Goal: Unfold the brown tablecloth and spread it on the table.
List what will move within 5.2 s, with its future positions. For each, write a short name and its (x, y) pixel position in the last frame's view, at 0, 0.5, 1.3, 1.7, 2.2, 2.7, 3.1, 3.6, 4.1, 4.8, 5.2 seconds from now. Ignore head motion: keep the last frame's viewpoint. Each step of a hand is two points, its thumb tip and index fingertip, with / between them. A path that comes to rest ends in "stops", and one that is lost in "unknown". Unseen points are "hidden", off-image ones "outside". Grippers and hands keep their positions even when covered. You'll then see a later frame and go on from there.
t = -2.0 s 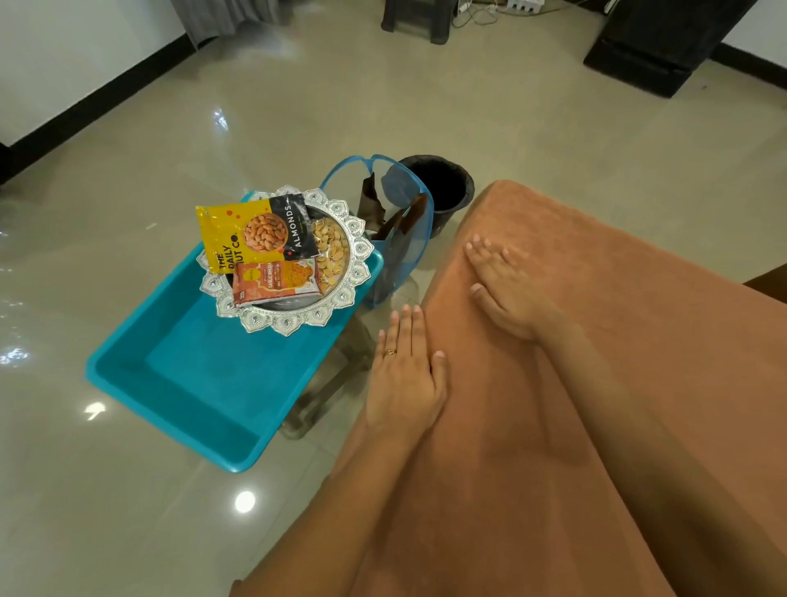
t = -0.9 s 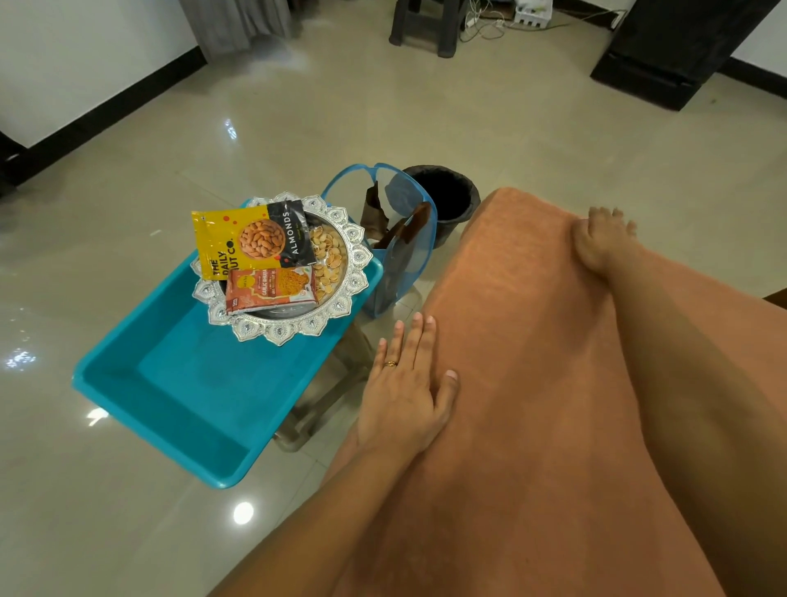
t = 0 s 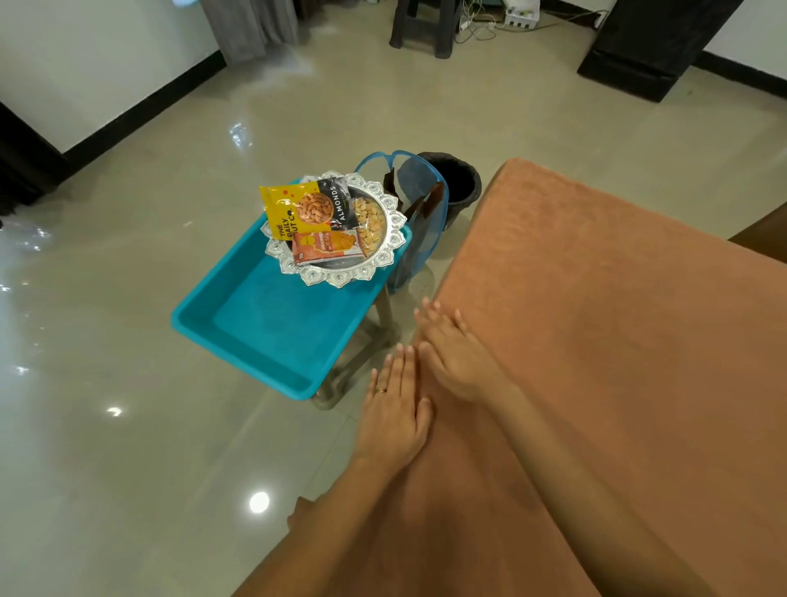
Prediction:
left hand: (423, 396)/(407, 352) (352, 549)/(342, 482) outside/(367, 530) outside/(411, 548) outside/(458, 567) outside outside outside outside outside outside
right hand: (424, 339)/(418, 305) (356, 503)/(358, 445) outside/(397, 560) outside outside outside outside outside outside outside outside

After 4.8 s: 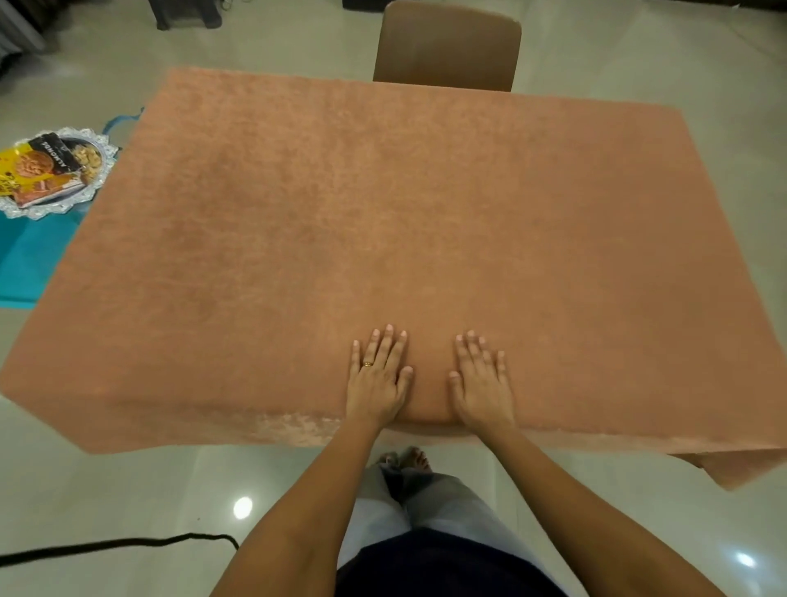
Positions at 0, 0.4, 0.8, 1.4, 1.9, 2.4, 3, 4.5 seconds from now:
left hand: (406, 366)/(397, 335) (460, 367)/(458, 334) (465, 369)/(455, 337) (551, 372)/(528, 339) (597, 384)/(584, 352) (678, 373)/(650, 348) (722, 379)/(682, 357) (769, 373)/(721, 366)
right hand: (456, 373)/(464, 341) (475, 369)/(486, 337) (577, 378)/(591, 350) (655, 380)/(662, 349) (659, 386)/(660, 354) (695, 394)/(692, 360) (768, 385)/(753, 348) (758, 348)/(724, 325)

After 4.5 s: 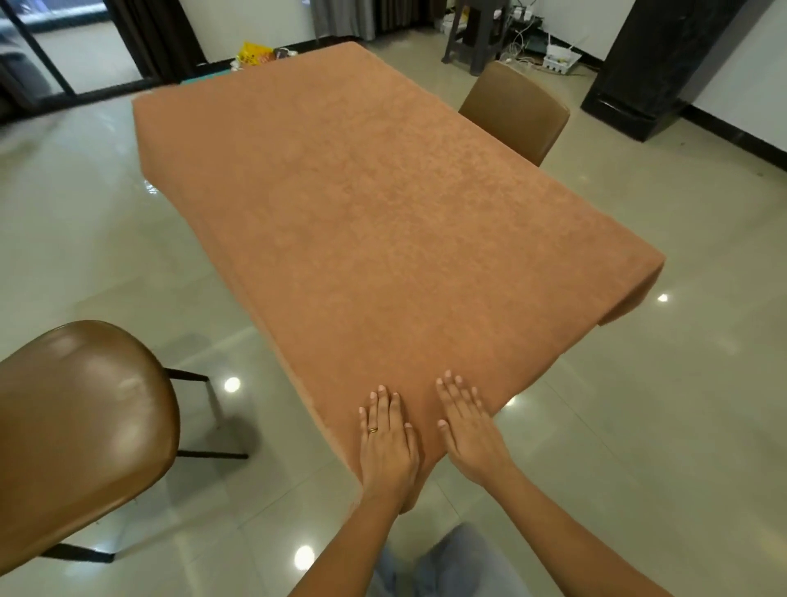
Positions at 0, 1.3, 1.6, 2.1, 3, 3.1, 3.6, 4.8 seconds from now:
left hand: (410, 424)/(399, 399) (474, 375)/(453, 361) (522, 319)/(500, 305) (529, 313)/(496, 304) (601, 276)/(568, 269) (612, 254)/(582, 256) (621, 255)/(591, 249) (585, 219)/(569, 232)
right hand: (439, 416)/(439, 381) (555, 317)/(547, 298) (527, 326)/(514, 300) (618, 268)/(608, 246) (624, 240)/(603, 223) (612, 240)/(591, 224) (600, 230)/(576, 218) (542, 189)/(517, 188)

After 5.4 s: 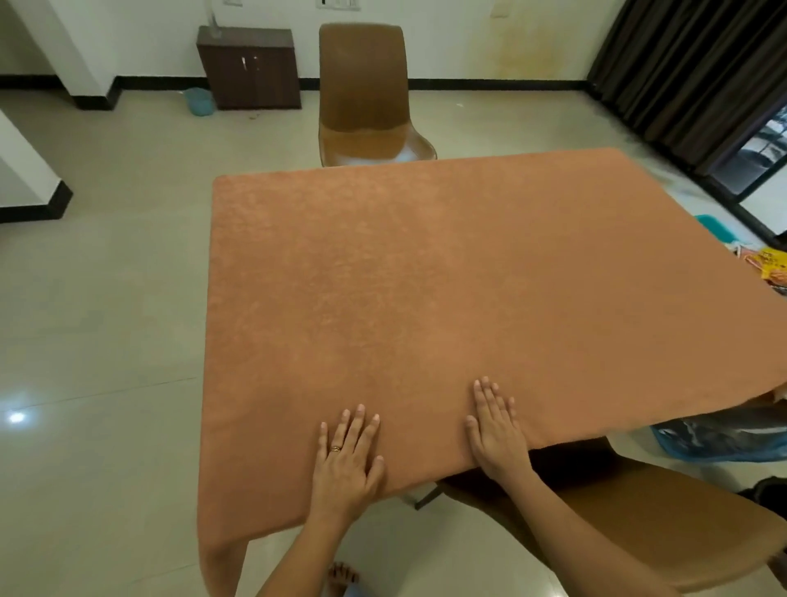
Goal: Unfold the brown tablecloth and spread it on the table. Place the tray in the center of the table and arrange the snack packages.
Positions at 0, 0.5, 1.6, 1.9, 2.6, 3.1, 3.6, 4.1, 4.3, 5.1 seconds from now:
ornate silver tray: (760, 265) (760, 265) (760, 265) (760, 265) (760, 265) (760, 265) (760, 265) (760, 265) (760, 265) (769, 278)
left hand: (378, 459)/(373, 425) (419, 447)/(403, 413) (557, 404)/(527, 377) (632, 382)/(603, 356) (684, 365)/(647, 353) (716, 358)/(676, 338) (728, 340)/(702, 324) (746, 286)/(716, 275) (746, 267)/(720, 252) (759, 274)/(727, 270)
right hand: (469, 415)/(479, 382) (475, 421)/(480, 385) (659, 375)/(649, 348) (637, 375)/(622, 347) (710, 362)/(690, 341) outside/(781, 308) (761, 334)/(746, 312) (768, 298)/(760, 276) (763, 302)/(752, 284) outside

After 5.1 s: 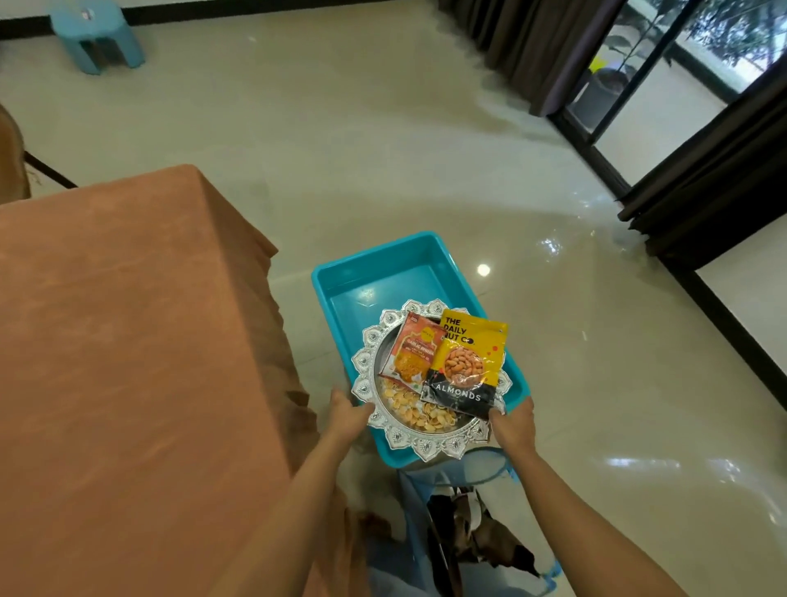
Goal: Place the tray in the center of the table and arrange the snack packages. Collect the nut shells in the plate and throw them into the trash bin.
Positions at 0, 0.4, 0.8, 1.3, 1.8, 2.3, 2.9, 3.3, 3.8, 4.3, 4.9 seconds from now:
ornate silver tray: (429, 379) (437, 374) (412, 318) (1, 374) outside outside outside stops
yellow almond packet: (466, 363) (475, 357) (457, 289) (66, 304) outside outside outside outside (17, 423) outside outside
small orange snack packet: (413, 352) (419, 344) (383, 281) outside outside outside outside outside outside outside outside
pile of nut shells: (416, 409) (421, 404) (396, 358) outside outside outside outside outside outside outside outside
left hand: (375, 401)/(349, 386) (381, 396)/(376, 383) (312, 347)/(321, 342) outside outside outside outside unknown
right hand: (493, 415)/(518, 402) (494, 421)/(506, 399) (493, 364)/(496, 336) (166, 387)/(158, 354) outside outside outside outside (51, 435)/(67, 419) outside outside

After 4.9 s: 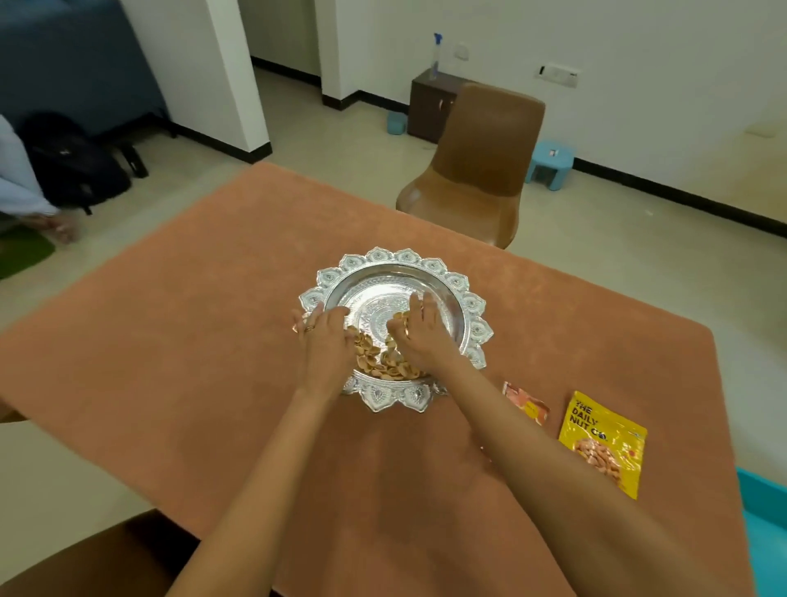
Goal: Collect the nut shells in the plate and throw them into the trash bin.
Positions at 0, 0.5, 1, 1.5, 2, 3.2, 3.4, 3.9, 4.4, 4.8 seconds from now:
pile of nut shells: (384, 357) (373, 371) (384, 337) (376, 320) (350, 316) (378, 308) (392, 319) (434, 343) (663, 536) outside
left hand: (344, 332)/(344, 315) (337, 326)/(346, 315) (350, 286)/(376, 281) (374, 291)/(389, 292) (340, 292)/(348, 296) (353, 291)/(371, 283) (365, 301)/(389, 289) (407, 318)/(433, 309) (653, 499)/(696, 512) outside
right hand: (388, 323)/(411, 297) (349, 345)/(347, 322) (385, 278)/(378, 289) (374, 294)/(363, 298) (370, 322)/(379, 298) (411, 285)/(399, 291) (414, 296)/(403, 293) (459, 324)/(441, 310) (741, 573)/(717, 527) outside

